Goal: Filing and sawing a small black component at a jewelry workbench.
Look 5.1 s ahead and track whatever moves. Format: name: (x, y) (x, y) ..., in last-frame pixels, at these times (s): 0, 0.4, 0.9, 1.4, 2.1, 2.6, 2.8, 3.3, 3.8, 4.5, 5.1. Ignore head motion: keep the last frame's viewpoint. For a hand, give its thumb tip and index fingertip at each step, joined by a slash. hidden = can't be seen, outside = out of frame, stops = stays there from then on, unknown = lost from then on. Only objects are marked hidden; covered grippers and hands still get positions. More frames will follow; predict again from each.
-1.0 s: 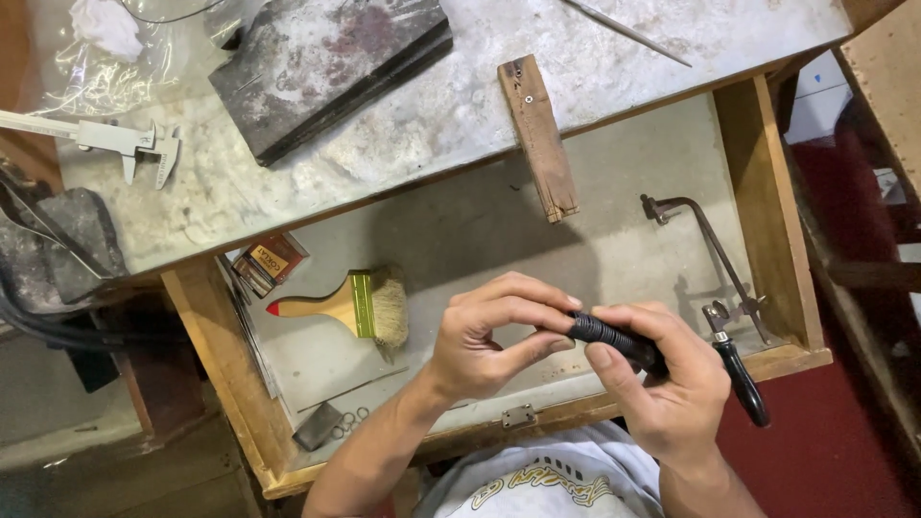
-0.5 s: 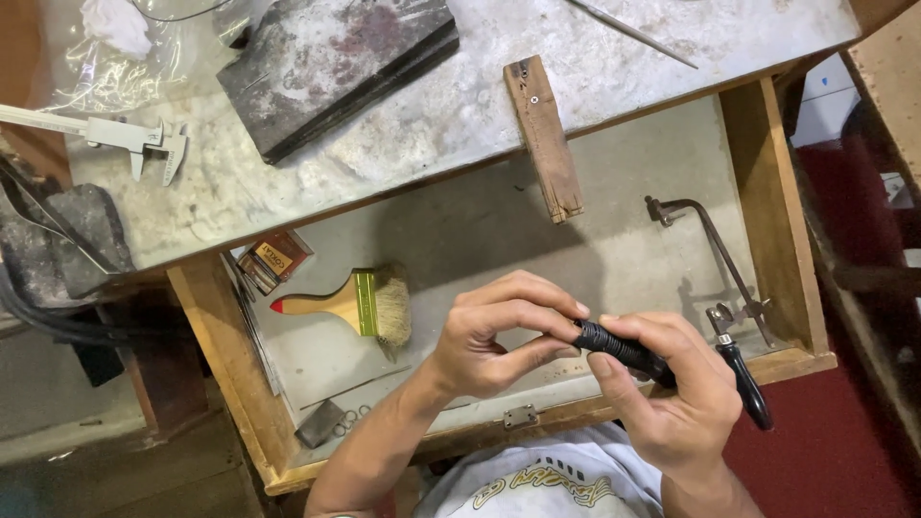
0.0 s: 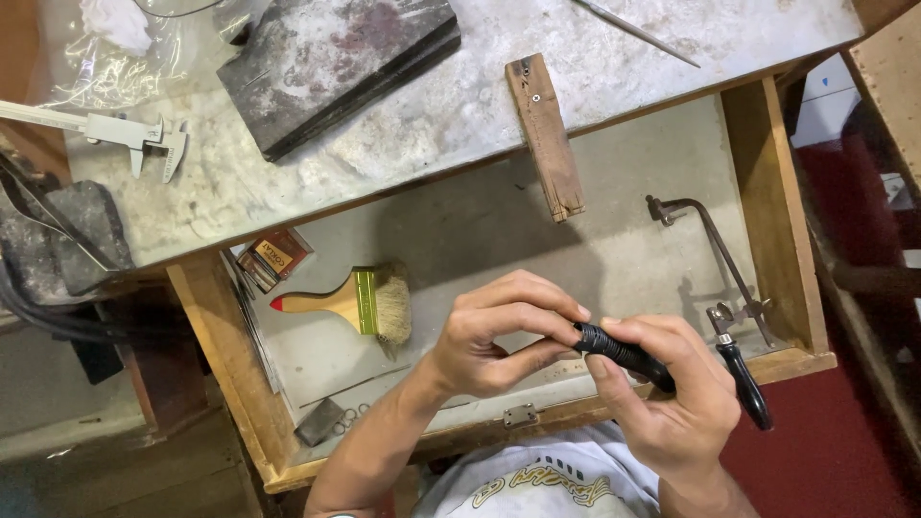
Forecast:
black ribbed coil piece: (625, 353) (624, 354) (623, 353) (618, 343) (605, 325) (549, 320) (552, 330) (548, 342) (565, 366) stops
long thin metal file: (629, 29) (629, 29) (629, 29) (629, 29) (629, 29) (629, 29) (610, 19) (639, 51) (716, 329) (711, 359) (711, 377)
left hand: (576, 349)/(579, 337) (574, 357)/(576, 342) (572, 346)/(575, 335) (567, 337)/(567, 329) (564, 307)/(567, 305) (526, 304)/(530, 303) (528, 312)/(530, 311) (527, 321)/(529, 319) (547, 341)/(552, 334) (552, 345)/(556, 342) (550, 347)/(555, 344)
right hand: (596, 352)/(612, 328) (596, 355)/(612, 328) (592, 354)/(610, 327) (593, 350)/(604, 318) (589, 333)/(594, 297) (698, 190)/(690, 163) (674, 70)/(671, 29) (673, 112)/(682, 100) (620, 333)/(611, 322) (590, 348)/(607, 337) (583, 352)/(601, 347)

